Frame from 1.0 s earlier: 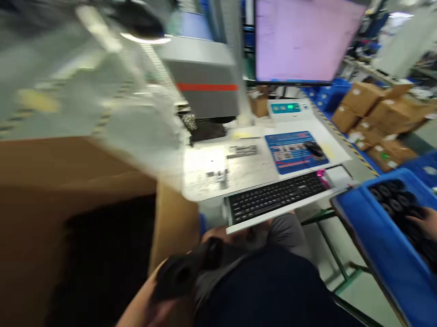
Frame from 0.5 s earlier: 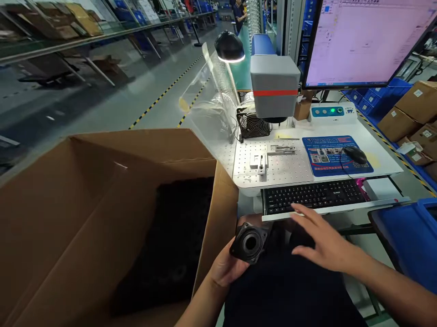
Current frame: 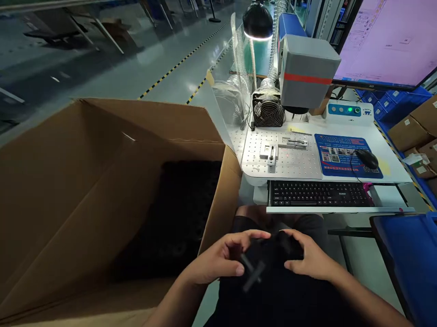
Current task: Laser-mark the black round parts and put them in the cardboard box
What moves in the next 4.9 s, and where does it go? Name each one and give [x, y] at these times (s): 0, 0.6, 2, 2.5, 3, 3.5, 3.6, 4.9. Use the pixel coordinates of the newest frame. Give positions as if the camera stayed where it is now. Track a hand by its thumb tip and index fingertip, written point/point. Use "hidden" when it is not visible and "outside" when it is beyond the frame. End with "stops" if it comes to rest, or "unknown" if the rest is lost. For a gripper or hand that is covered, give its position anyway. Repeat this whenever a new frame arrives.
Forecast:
black round part: [287, 248] [306, 200] [283, 149] stops
black round part: [253, 268] [215, 215] [218, 212] [219, 211] [219, 212] [220, 212] [220, 212] [214, 216]
left hand: [243, 271]/[244, 258] [206, 212]/[210, 210] [210, 209]/[218, 204] [210, 209]/[217, 204] [211, 209]/[218, 204] [210, 208]/[219, 203] [210, 208]/[219, 203] [206, 208]/[220, 204]
right hand: [287, 268]/[280, 234] [306, 212]/[300, 201] [283, 155]/[286, 145] [282, 154]/[288, 144] [284, 156]/[288, 148] [286, 156]/[290, 148] [287, 156]/[289, 148] [303, 188]/[301, 179]

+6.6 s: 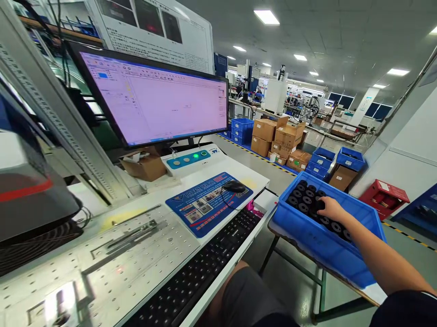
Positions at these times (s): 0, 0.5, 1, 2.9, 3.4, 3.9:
black round part: hidden hidden hidden [93, 291] [94, 292] [80, 301]

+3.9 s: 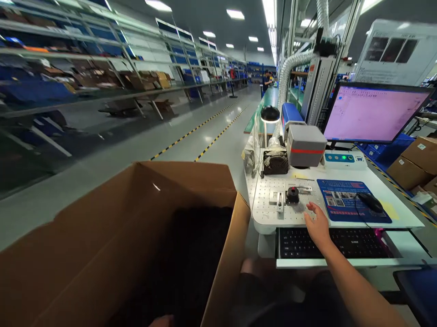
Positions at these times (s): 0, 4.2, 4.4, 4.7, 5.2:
black round part: hidden hidden hidden [290, 299] [312, 287]
black round part: hidden hidden hidden [258, 311] [260, 284]
right hand: [306, 212]/[309, 203] outside [370, 285]/[367, 271] [300, 284]/[281, 281] [314, 312]/[300, 284]

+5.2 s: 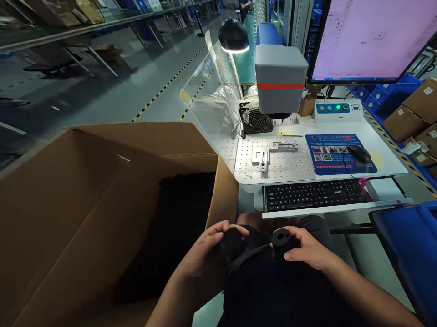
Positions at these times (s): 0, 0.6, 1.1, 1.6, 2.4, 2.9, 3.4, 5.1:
black round part: [283, 243] [278, 156] [271, 150] [272, 154] [270, 151] [270, 151] [270, 151] outside
black round part: [231, 243] [212, 234] [206, 233] [206, 235] [207, 228] [209, 226] [207, 229] hidden
left hand: [224, 234]/[228, 238] [211, 220]/[219, 225] [206, 221]/[214, 226] [203, 221]/[212, 224] [205, 220]/[214, 217] [204, 220]/[215, 216] [199, 222]/[213, 215] unknown
right hand: [285, 259]/[276, 237] [274, 161]/[283, 153] [268, 157]/[277, 149] [275, 160]/[279, 153] [296, 203]/[293, 195] [298, 207]/[293, 197] [291, 177]/[291, 168] outside

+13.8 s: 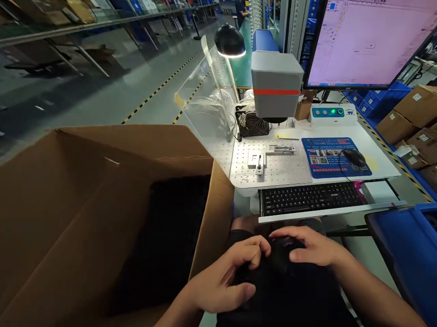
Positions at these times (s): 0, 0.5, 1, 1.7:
black round part: [281, 253] [285, 205] [271, 157] [270, 156]
black round part: [250, 272] [215, 235] [190, 227] [194, 226]
left hand: [257, 295]/[247, 276] [210, 227]/[217, 230] [188, 220]/[195, 216] [190, 221]/[195, 217]
right hand: [292, 263]/[276, 240] [280, 214]/[283, 197] [266, 162]/[272, 152] [268, 163]/[275, 154]

